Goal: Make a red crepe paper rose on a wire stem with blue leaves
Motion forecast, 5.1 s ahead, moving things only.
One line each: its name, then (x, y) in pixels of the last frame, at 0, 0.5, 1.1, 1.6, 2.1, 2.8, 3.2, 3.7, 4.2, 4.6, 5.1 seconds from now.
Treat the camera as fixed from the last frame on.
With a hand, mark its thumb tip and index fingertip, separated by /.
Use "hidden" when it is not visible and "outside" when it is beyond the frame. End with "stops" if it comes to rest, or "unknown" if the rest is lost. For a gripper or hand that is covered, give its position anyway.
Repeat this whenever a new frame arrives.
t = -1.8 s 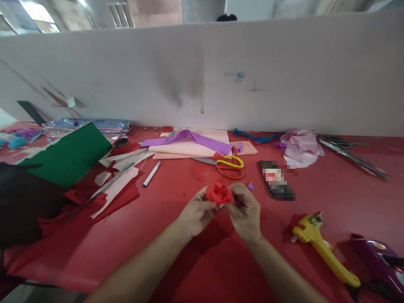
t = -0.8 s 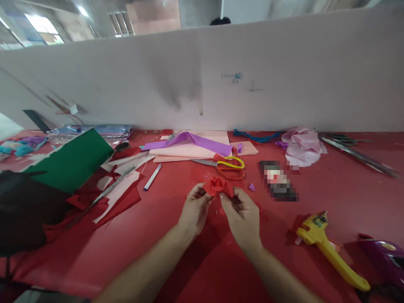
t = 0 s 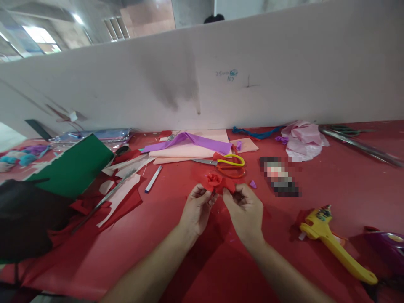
right hand: (226, 190)/(228, 196) (220, 191)/(221, 192) (224, 197)/(220, 195) (215, 194)/(217, 186) (222, 191)/(219, 186) (223, 192)/(223, 190) (219, 194)/(220, 191) (220, 196)/(213, 189) stops

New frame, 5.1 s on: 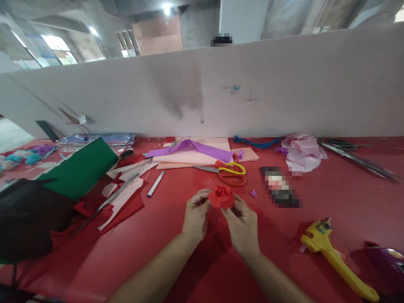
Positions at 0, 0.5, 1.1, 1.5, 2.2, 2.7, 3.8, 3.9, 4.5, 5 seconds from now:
red crepe paper rose: (222, 196) (225, 191) (224, 188) (221, 189) (218, 194) (221, 198) (215, 191) (218, 192) (222, 194) (220, 198)
right hand: (220, 203)/(217, 197) (225, 200)/(224, 195) (223, 200)/(222, 196) (220, 201)/(220, 196) (226, 202)/(226, 201) (231, 201)/(231, 208) (227, 203)/(230, 197) (225, 203)/(228, 196) (238, 205)/(225, 206) (230, 201)/(228, 204)

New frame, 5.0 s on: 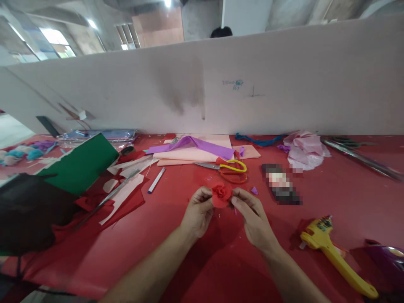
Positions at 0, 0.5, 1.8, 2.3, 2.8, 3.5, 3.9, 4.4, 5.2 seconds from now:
red crepe paper rose: (221, 195) (213, 189) (220, 183) (219, 182) (219, 187) (214, 180) (216, 180) (221, 187) (224, 187)
yellow hot glue gun: (325, 242) (325, 242) (325, 242) (325, 242) (325, 242) (327, 244) (327, 244) (295, 231) (266, 221)
left hand: (219, 200)/(211, 196) (218, 199)/(211, 191) (223, 193)/(218, 193) (223, 193)/(220, 191) (227, 197)/(223, 193) (217, 190)/(214, 193) (217, 189)/(212, 193) (220, 193)/(214, 195) (221, 195)/(217, 196)
right hand: (231, 198)/(229, 201) (227, 200)/(224, 200) (226, 196)/(225, 193) (226, 195)/(224, 192) (229, 197)/(228, 199) unknown

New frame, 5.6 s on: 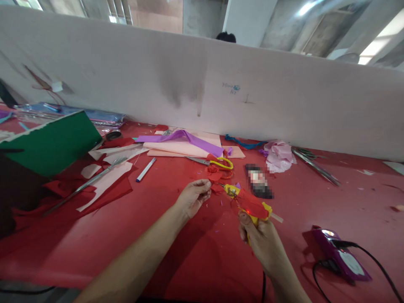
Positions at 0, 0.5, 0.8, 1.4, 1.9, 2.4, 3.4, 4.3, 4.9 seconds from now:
yellow hot glue gun: (251, 207) (276, 227) (281, 228) stops
small purple paper scrap: (238, 185) (238, 185) (238, 185) (238, 186) (235, 185) (219, 184) hidden (215, 185) (216, 184)
right hand: (240, 211)/(242, 230) (272, 229)/(275, 227) (271, 223)/(269, 212) (241, 186)/(240, 188) (236, 185)/(235, 185) (219, 182)/(218, 182) (219, 184)/(218, 184) (220, 188)/(215, 182) (221, 188)/(218, 186)

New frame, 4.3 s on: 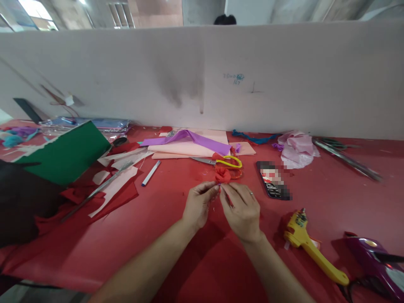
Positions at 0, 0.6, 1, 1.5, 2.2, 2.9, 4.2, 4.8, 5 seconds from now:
red crepe paper rose: (222, 175) (216, 174) (214, 176) (217, 185) (225, 178) (216, 182) (218, 176) (216, 182) (216, 181)
small purple paper scrap: (220, 189) (221, 188) (225, 191) (222, 201) stops
right hand: (225, 192)/(220, 186) (227, 192)/(222, 189) (231, 192)/(226, 188) (223, 196)/(224, 189) (221, 188)/(222, 184) (218, 195)/(220, 185) (220, 189)/(217, 192) stops

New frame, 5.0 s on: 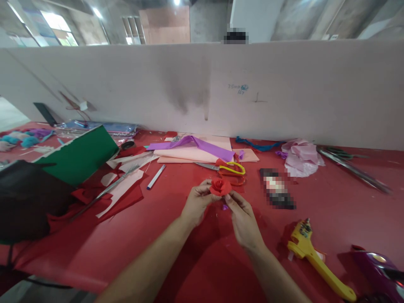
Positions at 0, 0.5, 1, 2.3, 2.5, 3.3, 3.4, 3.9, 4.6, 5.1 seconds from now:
red crepe paper rose: (220, 187) (219, 187) (222, 195) (221, 183) (221, 184) (219, 189) (221, 193) (222, 192) (208, 177) (194, 169)
left hand: (224, 197)/(222, 191) (223, 196)/(222, 191) (221, 195)/(221, 194) (221, 193)/(219, 197) (221, 194)/(218, 196) (223, 199)/(224, 195) (224, 199)/(225, 197) (226, 199)/(227, 196) (208, 181)/(208, 178) (199, 174)/(199, 171)
right hand: (226, 196)/(222, 192) (224, 197)/(221, 194) (223, 198)/(220, 195) (223, 195)/(220, 196) (223, 196)/(220, 197) (222, 200)/(220, 198) (223, 200)/(220, 198) (222, 200)/(220, 192) (229, 192)/(228, 198) (231, 192)/(229, 204)

